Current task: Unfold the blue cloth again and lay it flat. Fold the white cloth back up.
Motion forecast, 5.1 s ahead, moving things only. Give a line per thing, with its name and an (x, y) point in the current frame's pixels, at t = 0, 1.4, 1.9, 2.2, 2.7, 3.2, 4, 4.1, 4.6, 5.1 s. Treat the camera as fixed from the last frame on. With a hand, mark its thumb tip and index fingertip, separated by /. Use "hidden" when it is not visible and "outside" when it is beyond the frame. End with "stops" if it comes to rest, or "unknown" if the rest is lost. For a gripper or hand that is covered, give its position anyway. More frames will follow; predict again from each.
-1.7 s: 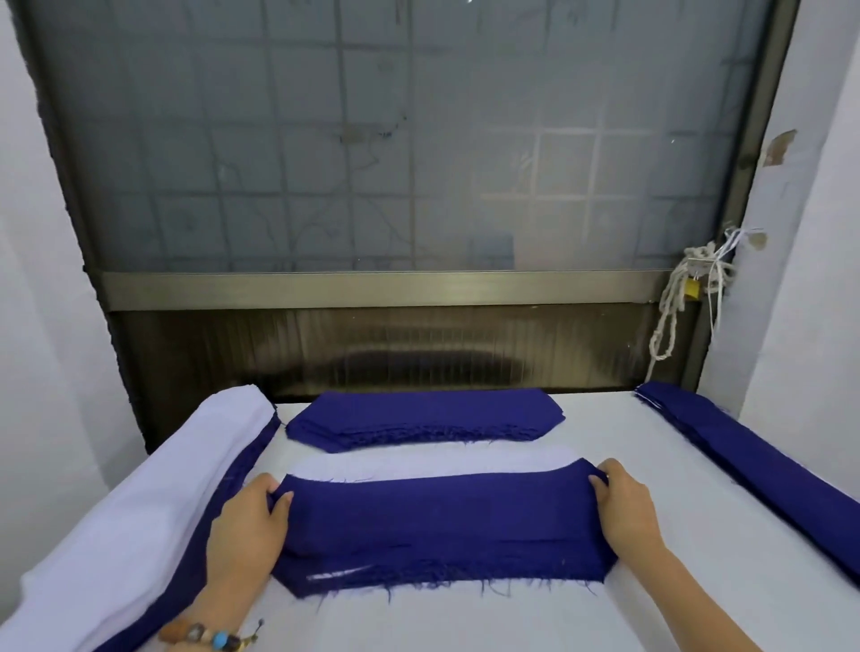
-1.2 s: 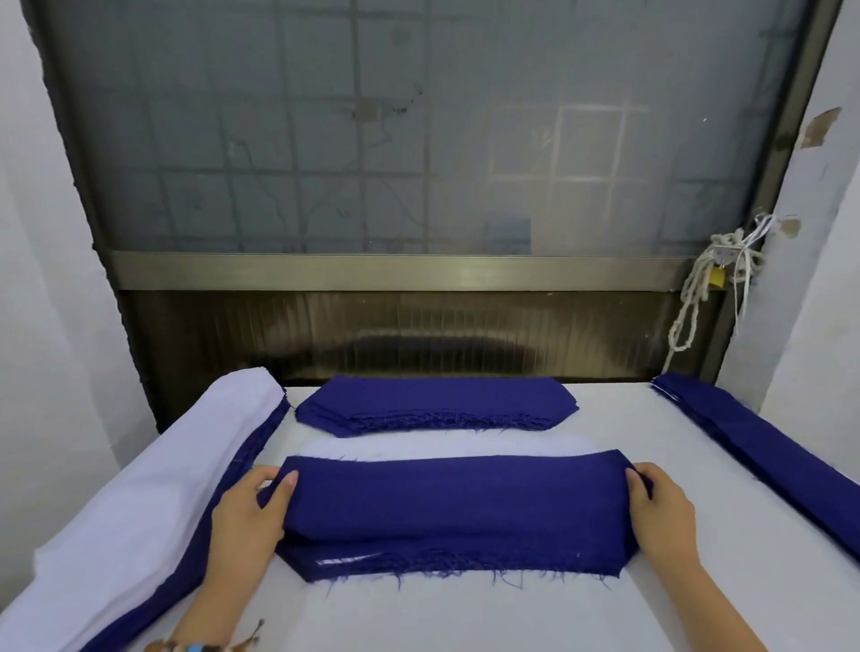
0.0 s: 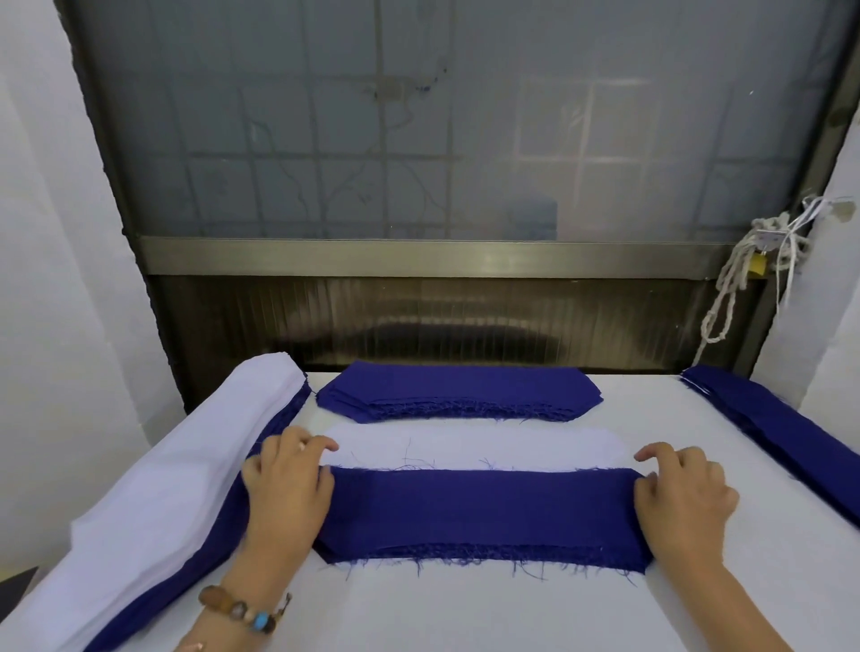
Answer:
thin white cloth piece: (477, 446) (477, 446) (470, 437) (470, 439) (468, 439) (470, 440) (476, 427) (478, 439) (477, 500) (475, 499)
left hand: (322, 466)/(333, 446) (466, 429)/(457, 419) (460, 419)/(455, 415) (460, 418)/(455, 418) (458, 417)/(452, 416) (431, 435)/(425, 421) (326, 399)/(313, 395) (322, 416)/(312, 418) (322, 490)/(312, 461) (323, 486)/(318, 459)
right hand: (663, 489)/(648, 467) (476, 437)/(483, 437) (476, 432)/(479, 409) (480, 429)/(489, 427) (483, 430)/(482, 424) (501, 434)/(506, 417) (638, 406)/(643, 424) (636, 424)/(642, 427) (634, 479)/(642, 471) (636, 475)/(643, 462)

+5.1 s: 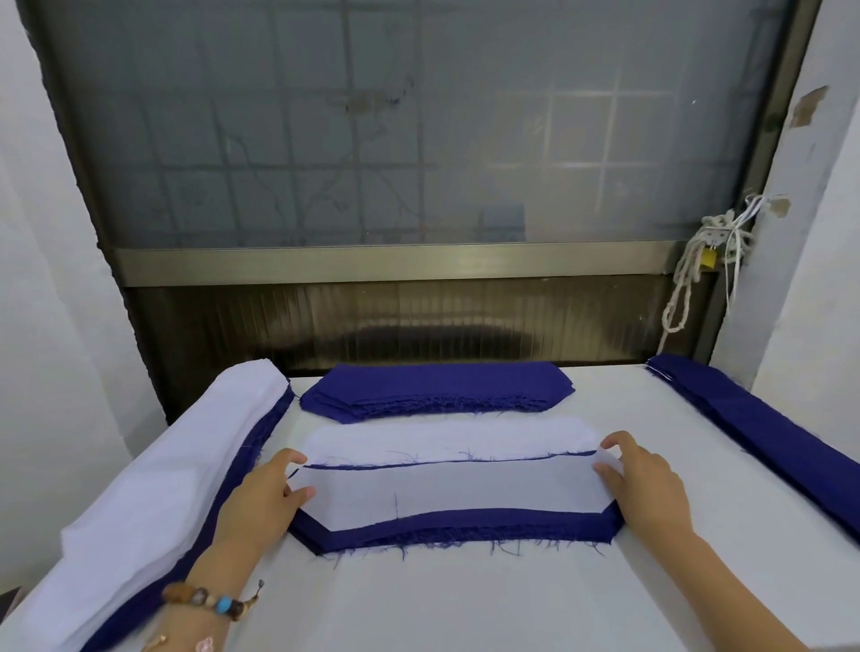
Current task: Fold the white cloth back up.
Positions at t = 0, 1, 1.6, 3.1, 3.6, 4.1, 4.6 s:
thin white cloth piece: (450, 438) (450, 438) (451, 440) (456, 441) (453, 427) (457, 483) (458, 484)
left hand: (309, 485)/(303, 459) (439, 421)/(443, 408) (448, 424)/(444, 428) (338, 433)/(343, 428) (320, 410)/(309, 399) (316, 480)/(300, 460) (303, 482)/(301, 459)
right hand: (603, 456)/(609, 444) (457, 428)/(458, 413) (458, 426)/(462, 422) (568, 424)/(567, 409) (598, 403)/(604, 395) (595, 464)/(604, 448) (608, 459)/(610, 442)

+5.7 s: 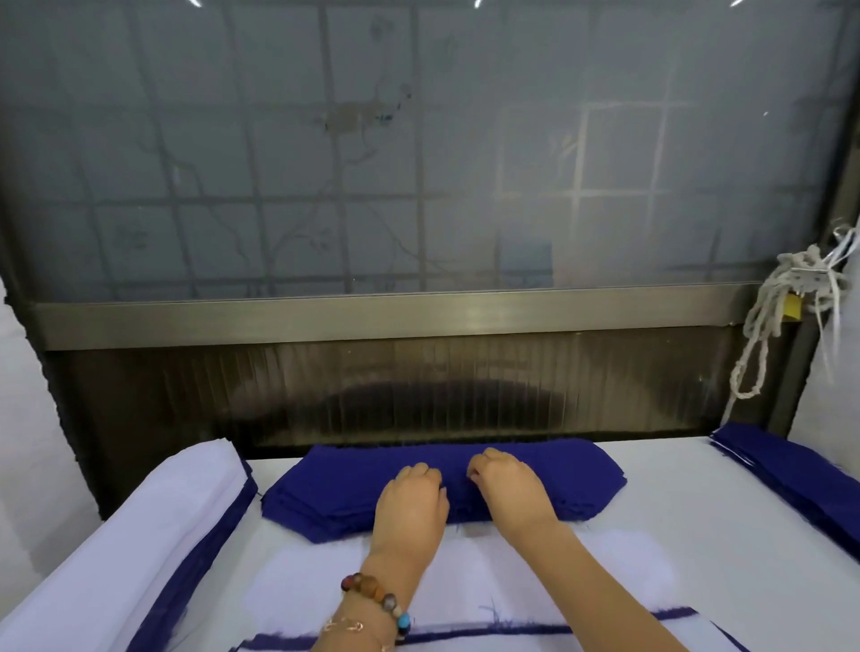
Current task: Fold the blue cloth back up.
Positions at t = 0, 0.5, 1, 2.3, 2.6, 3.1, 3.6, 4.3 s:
blue cloth piece: (446, 476) (446, 476) (444, 479) (448, 481) (452, 569) outside outside outside
left hand: (440, 476)/(440, 472) (441, 448)/(432, 446) (444, 456)/(437, 450) (272, 482)/(275, 483) (234, 572)/(237, 594) outside/(219, 636) outside outside
right hand: (485, 476)/(473, 468) (458, 452)/(464, 444) (461, 452)/(465, 451) (634, 459)/(629, 456) (683, 530)/(682, 545) (714, 643)/(717, 609) outside/(709, 645) outside

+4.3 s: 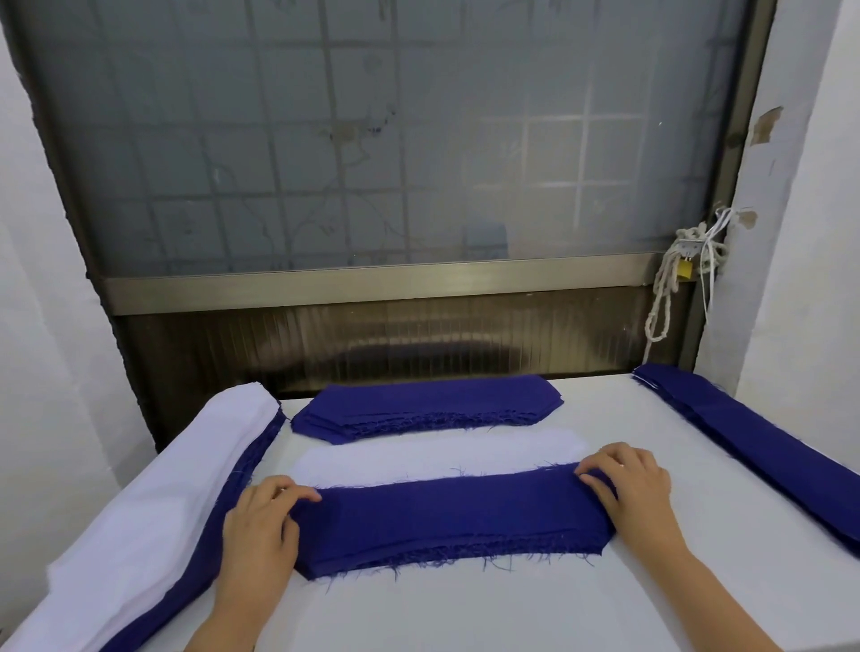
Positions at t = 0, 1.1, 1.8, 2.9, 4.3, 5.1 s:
left hand: (284, 521)/(315, 501) (418, 392)/(419, 396) (419, 388)/(414, 372) (420, 391)/(408, 369) (411, 390)/(406, 382) (323, 376)/(322, 375)
right hand: (589, 477)/(581, 477) (434, 391)/(429, 391) (434, 389)/(436, 387) (441, 385)/(440, 384) (459, 387)/(459, 379) (549, 368)/(549, 370)

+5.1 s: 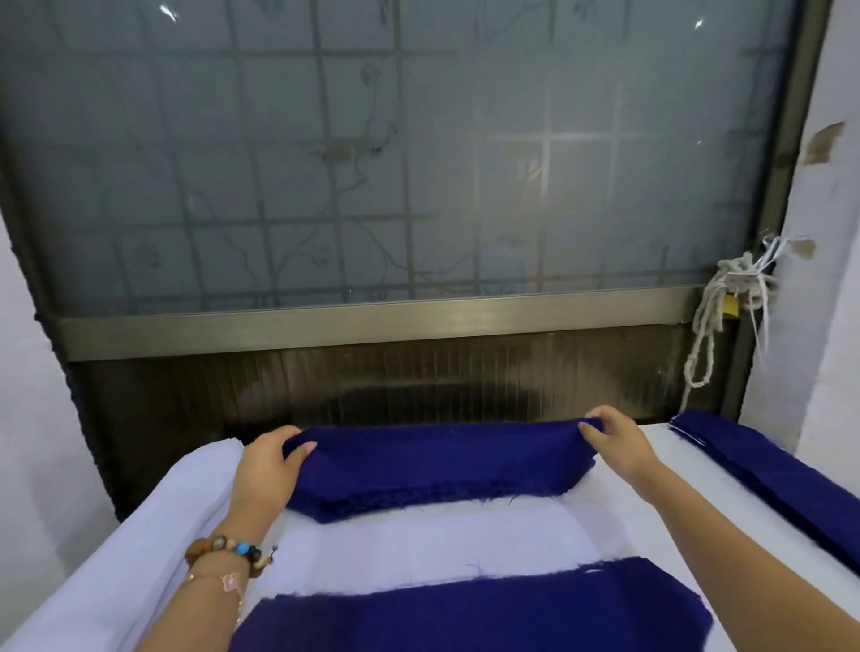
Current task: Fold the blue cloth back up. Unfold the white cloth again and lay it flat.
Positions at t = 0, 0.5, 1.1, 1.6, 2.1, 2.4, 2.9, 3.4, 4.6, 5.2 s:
blue cloth piece: (443, 458) (456, 512) (467, 645) (463, 643) (467, 651) stops
left hand: (309, 440)/(309, 437) (279, 501)/(272, 513) (276, 610)/(262, 590) (254, 630)/(256, 605) (326, 580)/(343, 568) (422, 517)/(433, 499) (436, 523)/(441, 505) (433, 525)/(437, 523) (448, 524)/(447, 505) (428, 506)/(423, 512)
right hand: (581, 426)/(581, 429) (641, 446)/(644, 449) (646, 567)/(658, 555) (664, 576)/(660, 559) (605, 554)/(593, 557) (484, 517)/(473, 511) (448, 524)/(454, 511) (450, 525)/(456, 522) (450, 521)/(451, 520) (458, 515)/(453, 505)

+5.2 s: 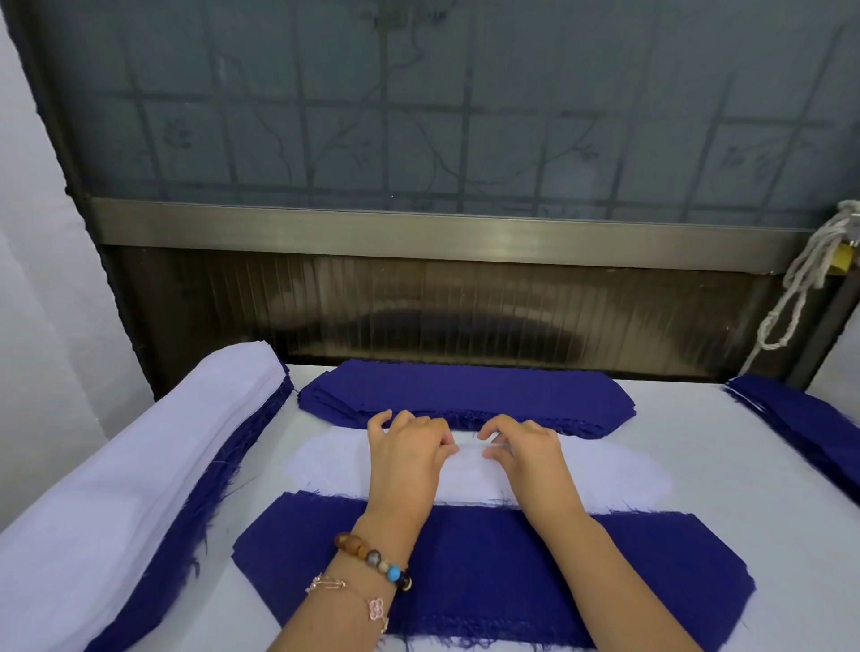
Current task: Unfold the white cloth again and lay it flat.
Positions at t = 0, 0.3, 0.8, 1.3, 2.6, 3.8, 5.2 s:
thin white cloth piece: (477, 468) (477, 468) (478, 468) (485, 468) (480, 547) stops
left hand: (455, 431)/(449, 436) (463, 440)/(464, 433) (397, 444)/(391, 437) (365, 424)/(351, 435) (282, 516)/(274, 500) (459, 457)/(459, 431) (341, 430)/(335, 441)
right hand: (485, 444)/(481, 433) (483, 446)/(483, 438) (545, 446)/(564, 443) (612, 441)/(639, 442) (679, 524)/(696, 523) (473, 466)/(489, 451) (637, 437)/(643, 446)

